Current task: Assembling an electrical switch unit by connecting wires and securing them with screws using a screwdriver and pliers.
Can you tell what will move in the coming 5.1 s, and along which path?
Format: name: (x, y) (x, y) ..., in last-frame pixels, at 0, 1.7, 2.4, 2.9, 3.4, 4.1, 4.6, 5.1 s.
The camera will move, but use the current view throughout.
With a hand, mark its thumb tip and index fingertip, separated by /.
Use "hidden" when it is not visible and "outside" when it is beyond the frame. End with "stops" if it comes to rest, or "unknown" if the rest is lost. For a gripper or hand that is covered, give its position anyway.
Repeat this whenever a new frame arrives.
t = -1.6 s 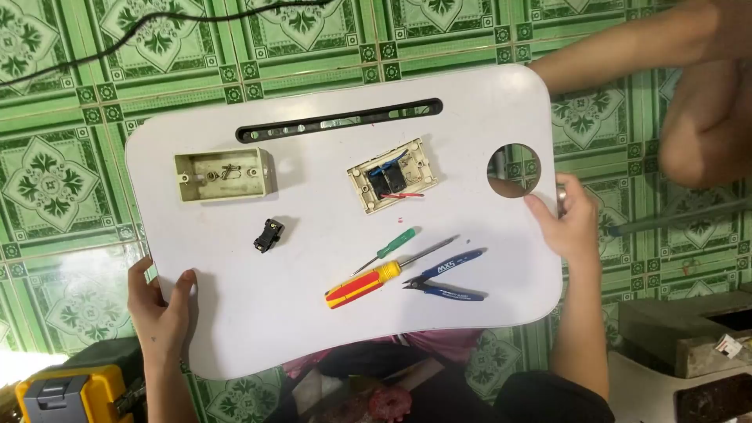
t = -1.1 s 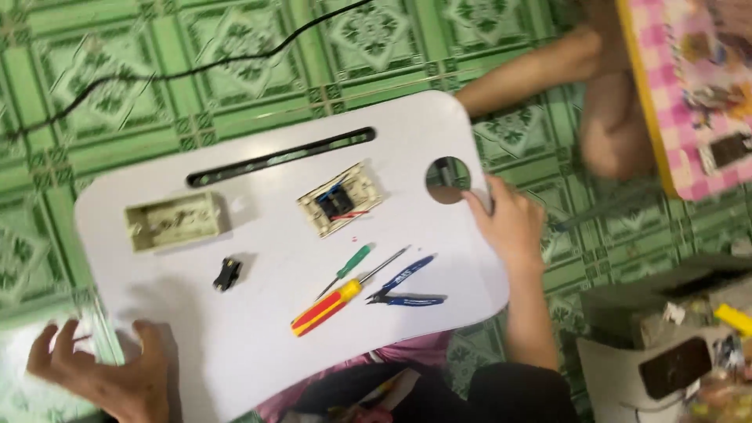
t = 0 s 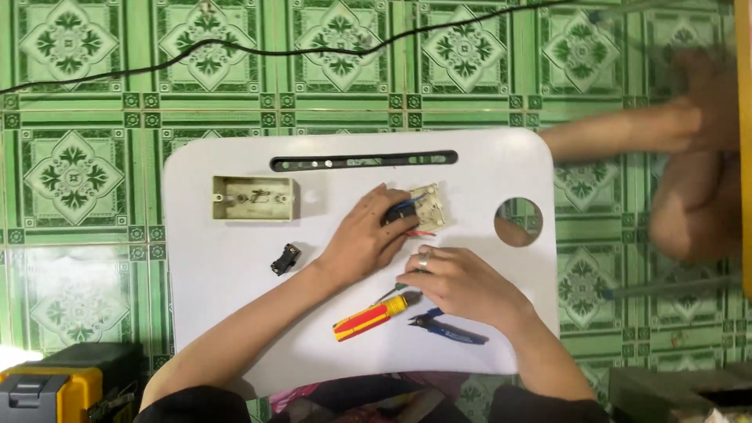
yellow and red screwdriver: (385, 310) (426, 326) (279, 192) (288, 190) (433, 223) (515, 225) (494, 260) (552, 253)
left hand: (409, 231)/(417, 220) (425, 234)/(432, 214) (437, 222)/(440, 203) (438, 223)/(439, 211) (417, 249)/(416, 200) (412, 236)/(402, 224) (411, 236)/(400, 229) (415, 245)/(412, 213)
right hand: (418, 274)/(406, 281) (430, 324)/(412, 304) (283, 197)/(277, 172) (291, 195)/(290, 169) (444, 233)/(464, 197) (522, 227)/(533, 197) (489, 279)/(483, 225) (546, 269)/(546, 214)

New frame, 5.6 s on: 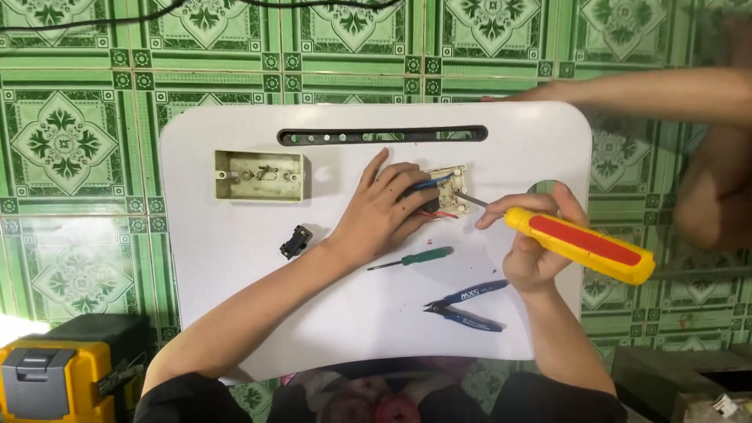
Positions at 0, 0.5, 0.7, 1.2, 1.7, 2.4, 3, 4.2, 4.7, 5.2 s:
yellow and red screwdriver: (550, 231) (522, 221) (510, 225) (496, 224) (499, 211) (482, 215) (466, 221) (486, 217) (483, 225) (487, 213)
right hand: (530, 245)/(554, 190) (505, 235)/(521, 180) (479, 233)/(502, 180) (453, 220)/(452, 207) (460, 218)/(460, 204) (455, 222)/(454, 207) (448, 216)/(447, 218) (451, 217)/(447, 214) (445, 221)/(443, 212) (440, 214)/(449, 210)

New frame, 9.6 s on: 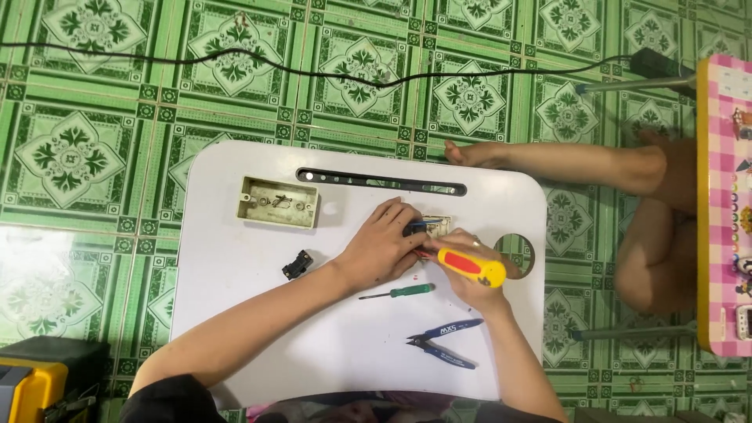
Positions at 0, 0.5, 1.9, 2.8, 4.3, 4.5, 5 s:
yellow and red screwdriver: (461, 262) (461, 248) (454, 260) (478, 247) (393, 298) (377, 320) (375, 313)
right hand: (430, 255)/(430, 246) (430, 249)/(438, 248) (427, 254)/(434, 247) (432, 246)/(440, 243) (420, 281)/(417, 285) (399, 292)/(408, 299) (395, 316)/(413, 300)

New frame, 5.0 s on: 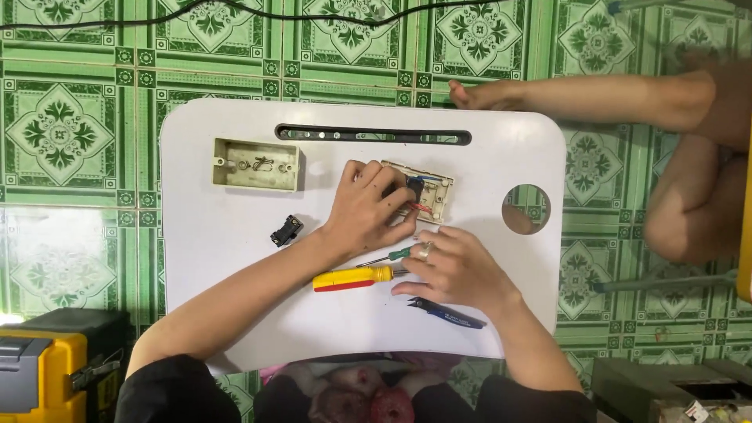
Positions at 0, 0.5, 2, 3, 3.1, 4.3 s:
right hand: (391, 279)/(411, 262) (420, 211)/(431, 213) (424, 213)/(433, 215) (427, 202)/(425, 202) (427, 203)/(425, 202) (432, 285)/(438, 279)

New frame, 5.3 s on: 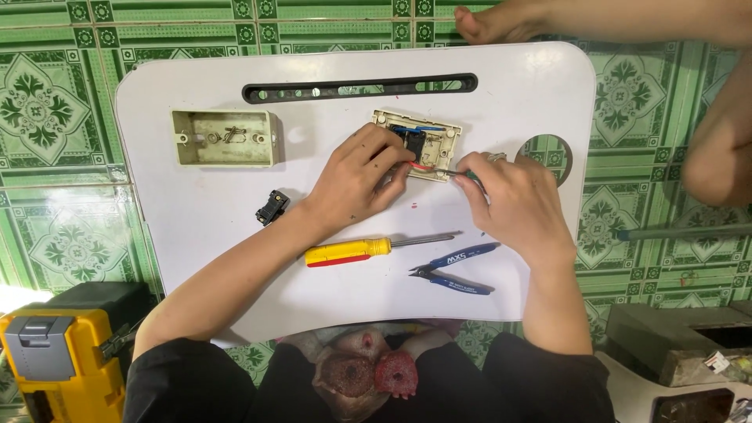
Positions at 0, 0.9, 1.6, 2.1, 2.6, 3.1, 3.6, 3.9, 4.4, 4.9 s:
small green screwdriver: (461, 175) (454, 175) (451, 174) (444, 173) hidden hidden hidden hidden hidden hidden
right hand: (462, 175)/(464, 172) (451, 177)/(449, 174) (444, 169)/(448, 173) (438, 165)/(442, 171) (438, 164)/(443, 168) (440, 166)/(441, 168) (440, 163)/(442, 166) stops

